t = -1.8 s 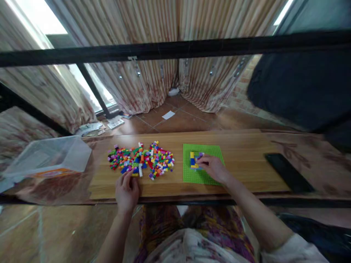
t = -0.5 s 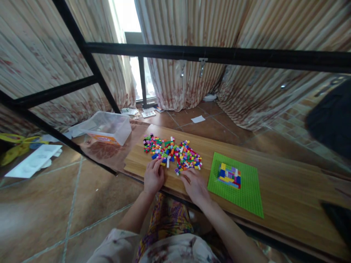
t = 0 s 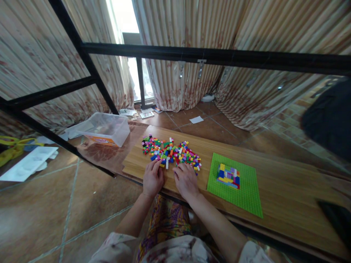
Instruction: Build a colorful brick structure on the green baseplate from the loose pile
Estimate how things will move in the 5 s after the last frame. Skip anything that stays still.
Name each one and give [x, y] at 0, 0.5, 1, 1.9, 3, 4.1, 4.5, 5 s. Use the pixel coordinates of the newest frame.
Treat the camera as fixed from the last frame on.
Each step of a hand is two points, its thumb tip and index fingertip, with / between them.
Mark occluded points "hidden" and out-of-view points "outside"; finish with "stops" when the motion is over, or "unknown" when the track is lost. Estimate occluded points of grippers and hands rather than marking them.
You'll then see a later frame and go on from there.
long white brick: [167, 164] [172, 164] [177, 164] [233, 187] [231, 180] [237, 185] stops
right hand: [175, 173]/[173, 172] [165, 167]/[167, 166] [182, 170]/[177, 167] [238, 190]/[234, 189] [236, 182]/[232, 184] [241, 186]/[244, 174] [227, 182]/[223, 163] [226, 182]/[223, 164]

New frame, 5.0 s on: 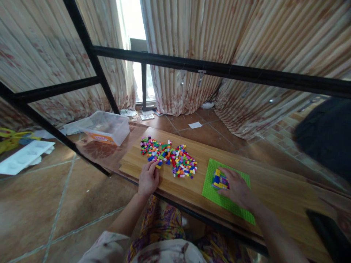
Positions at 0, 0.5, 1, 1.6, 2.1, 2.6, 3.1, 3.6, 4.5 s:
yellow brick: [158, 167] [160, 169] [161, 171] [176, 171] [187, 184] [253, 193] [248, 186] [235, 177] [232, 178]
left hand: [156, 170]/[159, 161] [156, 171]/[159, 161] [156, 172]/[160, 162] [174, 173]/[176, 169] [180, 186]/[180, 188] [167, 169]/[166, 168] stops
right hand: [220, 187]/[217, 168] [170, 174]/[166, 171] [162, 171]/[159, 169] [178, 171]/[176, 169] [187, 185]/[184, 186] [257, 192]/[250, 186] [243, 189]/[243, 182] [234, 181]/[232, 175] [234, 178]/[229, 177]

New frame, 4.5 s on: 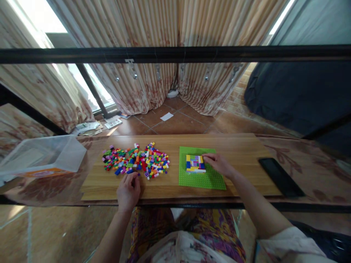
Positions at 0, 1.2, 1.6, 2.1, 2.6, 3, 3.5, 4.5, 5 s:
right hand: [203, 159]/[200, 159] [199, 160]/[199, 159] [207, 153]/[205, 154] [167, 178]/[164, 176] [161, 171]/[158, 170] [156, 170]/[153, 170] [145, 171]/[148, 168] [167, 180]/[165, 182] [165, 182]/[160, 178]

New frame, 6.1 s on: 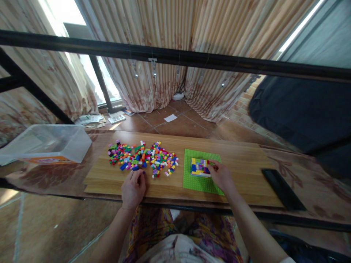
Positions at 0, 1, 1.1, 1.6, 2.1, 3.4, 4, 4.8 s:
small purple brick: hidden hidden hidden hidden hidden [182, 177] [214, 169] [197, 167]
right hand: [209, 165]/[208, 162] [206, 163]/[205, 161] [206, 163]/[206, 162] [201, 163]/[199, 161] [168, 175]/[162, 173] [184, 176]/[180, 175] [214, 171]/[213, 167] [198, 169]/[196, 168]

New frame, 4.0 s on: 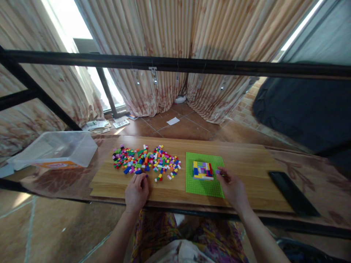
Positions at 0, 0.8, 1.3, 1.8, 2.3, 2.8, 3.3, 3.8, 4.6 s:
small purple brick: [218, 172] [200, 170] [199, 171] [216, 170] [208, 171] [209, 168] [208, 169] hidden hidden
right hand: [217, 174]/[217, 170] [201, 172]/[199, 171] [199, 172]/[198, 172] [216, 171]/[215, 171] [208, 172]/[207, 172] [208, 170]/[210, 168] [206, 171]/[210, 169] [216, 169]/[218, 169] [176, 177]/[173, 176]

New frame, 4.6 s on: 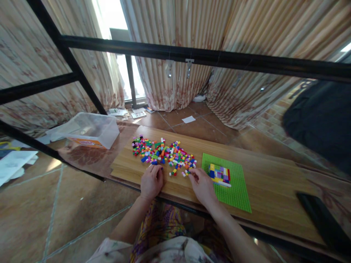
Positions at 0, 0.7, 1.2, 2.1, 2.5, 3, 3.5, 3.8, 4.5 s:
small orange brick: hidden [194, 169] [234, 179] [225, 180] [227, 177] stops
right hand: [191, 174]/[188, 172] [196, 169]/[192, 168] [235, 179]/[231, 178] [229, 179]/[226, 180] [228, 179]/[224, 177] [227, 178]/[226, 179] stops

